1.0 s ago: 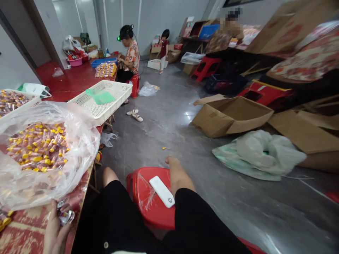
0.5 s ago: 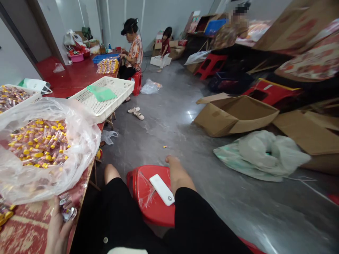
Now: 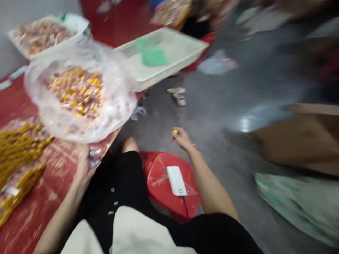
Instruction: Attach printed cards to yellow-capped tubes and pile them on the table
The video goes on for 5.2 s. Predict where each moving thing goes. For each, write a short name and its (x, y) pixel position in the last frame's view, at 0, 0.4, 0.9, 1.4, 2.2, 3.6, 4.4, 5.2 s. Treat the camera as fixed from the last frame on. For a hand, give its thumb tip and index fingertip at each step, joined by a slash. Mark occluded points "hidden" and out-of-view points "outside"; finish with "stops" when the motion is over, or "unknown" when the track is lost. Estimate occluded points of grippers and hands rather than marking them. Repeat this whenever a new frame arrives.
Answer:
bunch of printed label sleeves: (95, 157) (85, 167) (77, 175) (79, 182) (73, 183) (58, 185) (65, 173) (63, 179)
yellow-capped tube: (175, 132) (99, 155) (90, 169) (83, 169) (78, 171) hidden hidden hidden
left hand: (91, 143)/(90, 151) (80, 156)/(84, 160) (74, 162)/(80, 165) (77, 166)/(84, 169) (77, 176)/(75, 164) (53, 175)/(56, 176) (61, 162)/(65, 167) (55, 164)/(64, 169)
right hand: (170, 134)/(171, 131) (99, 158)/(103, 148) (88, 176)/(97, 166) (88, 180)/(83, 163) (84, 173)/(77, 171) (89, 104)/(89, 104) (83, 163)/(82, 158) (83, 165)/(83, 159)

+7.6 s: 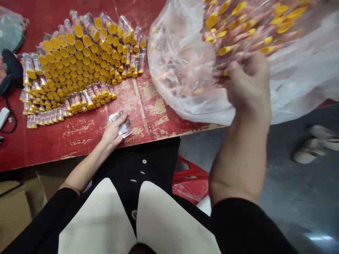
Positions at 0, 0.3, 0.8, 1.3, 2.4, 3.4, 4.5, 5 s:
bunch of printed label sleeves: (122, 124) (138, 122) (140, 128) (142, 129) (150, 132) (150, 133) (82, 126) (43, 121)
yellow-capped tube: hidden (162, 121) (161, 123) (166, 131) (194, 142) (166, 130) (87, 114) hidden
left hand: (130, 111)/(126, 114) (149, 110)/(143, 112) (147, 108)/(145, 120) (150, 106)/(148, 119) (162, 118)/(156, 125) (167, 128)/(159, 121) (92, 116)/(81, 106) (50, 104)/(52, 101)
right hand: (217, 63)/(217, 69) (144, 120)/(149, 120) (157, 121)/(156, 116) (162, 137)/(166, 128) (190, 146)/(197, 137) (168, 146)/(177, 131) (155, 141)/(161, 133) (213, 96)/(215, 86)

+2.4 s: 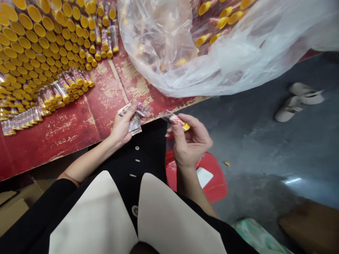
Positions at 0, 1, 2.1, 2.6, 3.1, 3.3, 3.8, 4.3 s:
bunch of printed label sleeves: (132, 119) (131, 119) (57, 124) (13, 128) (121, 118) (115, 111) (140, 102) (126, 102)
yellow-capped tube: (176, 121) (146, 114) (60, 111) hidden hidden hidden hidden hidden
yellow-capped tube: hidden hidden hidden hidden hidden outside (161, 99) (155, 95)
left hand: (141, 100)/(137, 110) (147, 111)/(140, 105) (64, 111)/(52, 103) (15, 107)/(17, 103) (129, 104)/(126, 110) (128, 93)/(124, 100) (153, 85)/(139, 91) (140, 82)/(128, 95)
right hand: (172, 126)/(178, 115) (151, 130)/(156, 112) (139, 127)/(142, 118) (192, 67)/(192, 55) outside outside (144, 105)/(148, 94) (153, 92)/(148, 92)

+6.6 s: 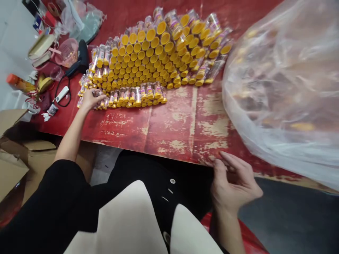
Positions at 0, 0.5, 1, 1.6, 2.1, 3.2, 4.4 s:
bunch of printed label sleeves: (97, 99) (115, 107) (187, 127) (201, 138) (199, 148) (207, 154) hidden
yellow-capped tube: hidden hidden outside (249, 142) (260, 159) (234, 150) hidden
left hand: (108, 96)/(102, 92) (121, 91)/(119, 92) (211, 112)/(197, 118) (227, 117)/(205, 129) (226, 125)/(211, 137) (249, 153)/(223, 148) unknown
right hand: (216, 160)/(228, 154) outside outside (241, 132)/(228, 137) (235, 154)/(258, 148) (231, 160)/(244, 155) outside

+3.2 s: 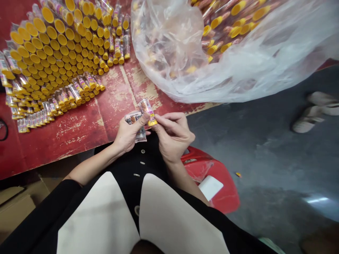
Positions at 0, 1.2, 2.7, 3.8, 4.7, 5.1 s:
yellow-capped tube: hidden hidden (159, 108) (169, 117) (157, 126) (158, 122)
right hand: (152, 122)/(155, 114) (209, 60)/(204, 53) (170, 110)/(169, 96) (170, 127)/(178, 115) (164, 132)/(162, 122) (165, 129)/(164, 118)

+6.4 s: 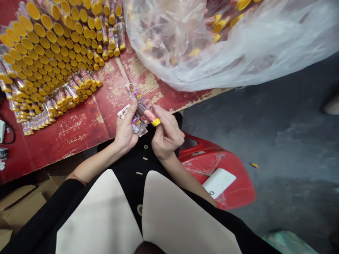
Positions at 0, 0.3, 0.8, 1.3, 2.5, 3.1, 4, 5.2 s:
bunch of printed label sleeves: (136, 123) (137, 122) (137, 120) (139, 123) (130, 122) (118, 119) (117, 120) (122, 118)
yellow-capped tube: (149, 114) (155, 110) (154, 111) (150, 105) (150, 112) (146, 137) (162, 120) (159, 123)
printed label sleeve with barcode: (135, 94) (138, 90) (139, 91) (146, 99) (145, 110) (131, 107) (129, 110) (134, 109)
left hand: (138, 99)/(143, 101) (144, 98)/(147, 102) (144, 97)/(146, 104) (149, 107)/(146, 108) (135, 105)/(126, 99) (121, 101)/(117, 104) (119, 106)/(116, 109) (125, 99)/(124, 101)
right hand: (159, 123)/(157, 109) (163, 120)/(163, 105) (162, 122)/(160, 110) (158, 119)/(157, 107) (162, 120)/(158, 108) (153, 131)/(148, 129) (167, 119)/(165, 116) (169, 124)/(167, 119)

